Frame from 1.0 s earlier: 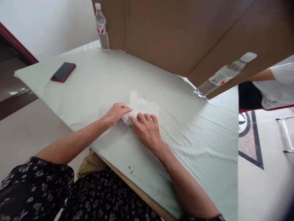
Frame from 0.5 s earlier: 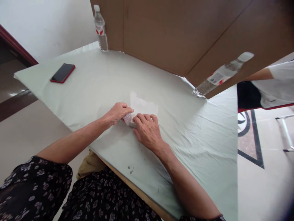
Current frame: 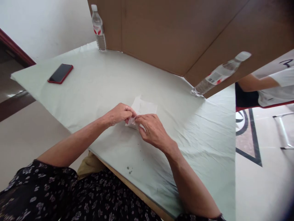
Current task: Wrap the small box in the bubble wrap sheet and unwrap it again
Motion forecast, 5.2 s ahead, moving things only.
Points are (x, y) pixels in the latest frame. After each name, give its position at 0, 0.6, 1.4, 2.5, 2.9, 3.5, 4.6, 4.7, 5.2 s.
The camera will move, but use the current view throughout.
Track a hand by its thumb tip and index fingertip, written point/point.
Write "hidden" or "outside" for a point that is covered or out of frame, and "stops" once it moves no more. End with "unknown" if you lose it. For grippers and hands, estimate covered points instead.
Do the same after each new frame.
white bubble wrap sheet: (142, 111) (144, 116) (142, 113) (138, 114) (137, 111) (138, 113) (137, 117) (137, 118) (135, 126)
left hand: (130, 117)/(137, 119) (134, 121)/(137, 122) (136, 123)/(136, 124) (136, 123)/(135, 122) (136, 122)/(143, 120) (135, 121)/(140, 121) (134, 121)/(131, 116) (134, 121)/(131, 113) (132, 125)/(133, 122)
right hand: (141, 127)/(134, 125) (155, 128)/(156, 125) (144, 120)/(152, 107) (147, 121)/(147, 108) (143, 115)/(140, 107) (139, 106)/(143, 103) (138, 112)/(138, 115) (138, 114)/(137, 117) (137, 126)/(133, 125)

